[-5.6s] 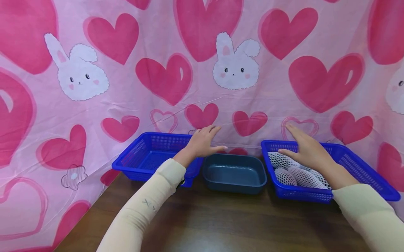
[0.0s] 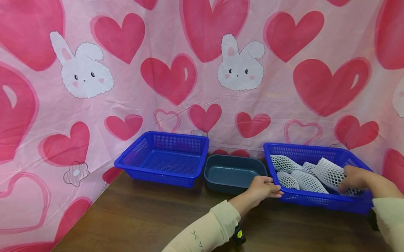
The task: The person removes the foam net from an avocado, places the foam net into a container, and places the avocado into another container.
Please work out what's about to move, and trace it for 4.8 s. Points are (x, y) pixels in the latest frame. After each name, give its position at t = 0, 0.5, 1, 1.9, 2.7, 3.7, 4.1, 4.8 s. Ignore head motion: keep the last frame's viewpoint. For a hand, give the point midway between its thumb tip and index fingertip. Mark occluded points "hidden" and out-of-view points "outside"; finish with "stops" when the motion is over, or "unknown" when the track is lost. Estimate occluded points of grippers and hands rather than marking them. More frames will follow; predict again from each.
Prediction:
white foam net: hidden hidden hidden (294, 160) (271, 175) (248, 197) (242, 204) (236, 210)
dark green avocado: hidden hidden hidden (298, 162) (275, 178) (252, 199) (246, 205) (239, 210)
left hand: (282, 187) (281, 186) (280, 186) (267, 179) (247, 180) (227, 194) (223, 199) (221, 207)

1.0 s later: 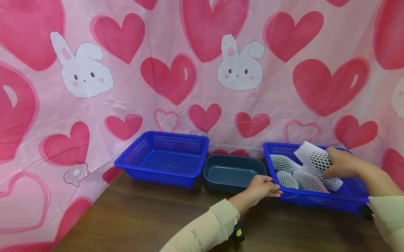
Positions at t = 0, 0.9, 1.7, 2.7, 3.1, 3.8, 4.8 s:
white foam net: hidden (293, 160) (270, 175) (248, 197) (242, 203) (236, 209) (240, 208)
dark green avocado: hidden (298, 162) (275, 177) (252, 198) (245, 205) (239, 210) (242, 209)
left hand: (280, 185) (267, 179) (247, 180) (226, 194) (223, 199) (221, 207) (227, 208)

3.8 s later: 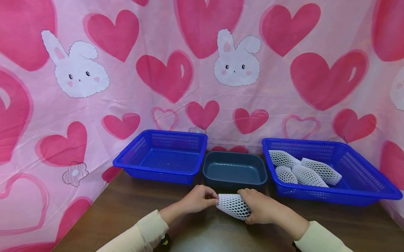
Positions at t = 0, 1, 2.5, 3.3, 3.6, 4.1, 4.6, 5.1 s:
white foam net: (234, 206) (238, 204) (241, 203) stops
left hand: (220, 204) (226, 205) (229, 207) stops
right hand: (241, 211) (243, 207) (247, 211) (247, 211) (249, 210) (252, 209) (254, 208) (257, 208)

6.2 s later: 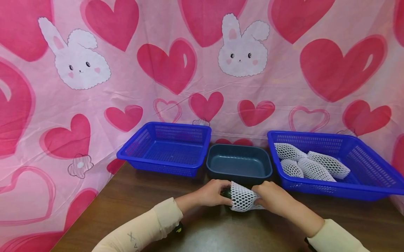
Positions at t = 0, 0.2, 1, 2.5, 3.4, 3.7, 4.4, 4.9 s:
white foam net: (244, 197) (244, 196) (251, 190) (239, 155) (226, 155) (223, 156) (221, 157) (220, 158)
dark green avocado: (237, 196) (236, 195) (226, 187) (213, 179) stops
left hand: (234, 199) (234, 197) (223, 187) (209, 179) stops
right hand: (255, 204) (255, 204) (262, 196) (247, 161) (230, 163) (226, 164) (222, 167) (222, 168)

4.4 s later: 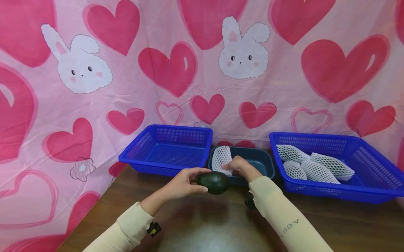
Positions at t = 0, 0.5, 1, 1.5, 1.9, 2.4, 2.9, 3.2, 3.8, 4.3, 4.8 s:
dark green avocado: (213, 183) (213, 183) (213, 182) (212, 182) (213, 182) (212, 178) (200, 158) (192, 149) (175, 142) (163, 143) (155, 147)
left hand: (210, 182) (210, 183) (210, 182) (210, 182) (210, 182) (208, 178) (195, 159) (188, 150) (171, 142) (158, 142) (151, 147)
right hand: (224, 169) (224, 170) (224, 169) (226, 170) (227, 170) (229, 166) (226, 160) (217, 157) (202, 162) stops

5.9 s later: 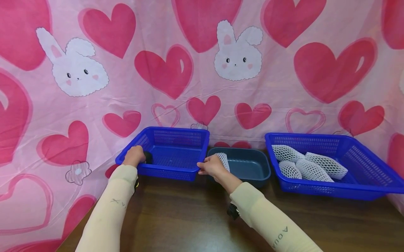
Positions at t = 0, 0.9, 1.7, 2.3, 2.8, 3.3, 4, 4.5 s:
left hand: (141, 160) (141, 158) (140, 157) (141, 151) (150, 146) (173, 146) (213, 155) (237, 171)
right hand: (198, 165) (198, 166) (200, 164) (209, 159) (221, 157) (239, 154) (270, 153) (292, 152)

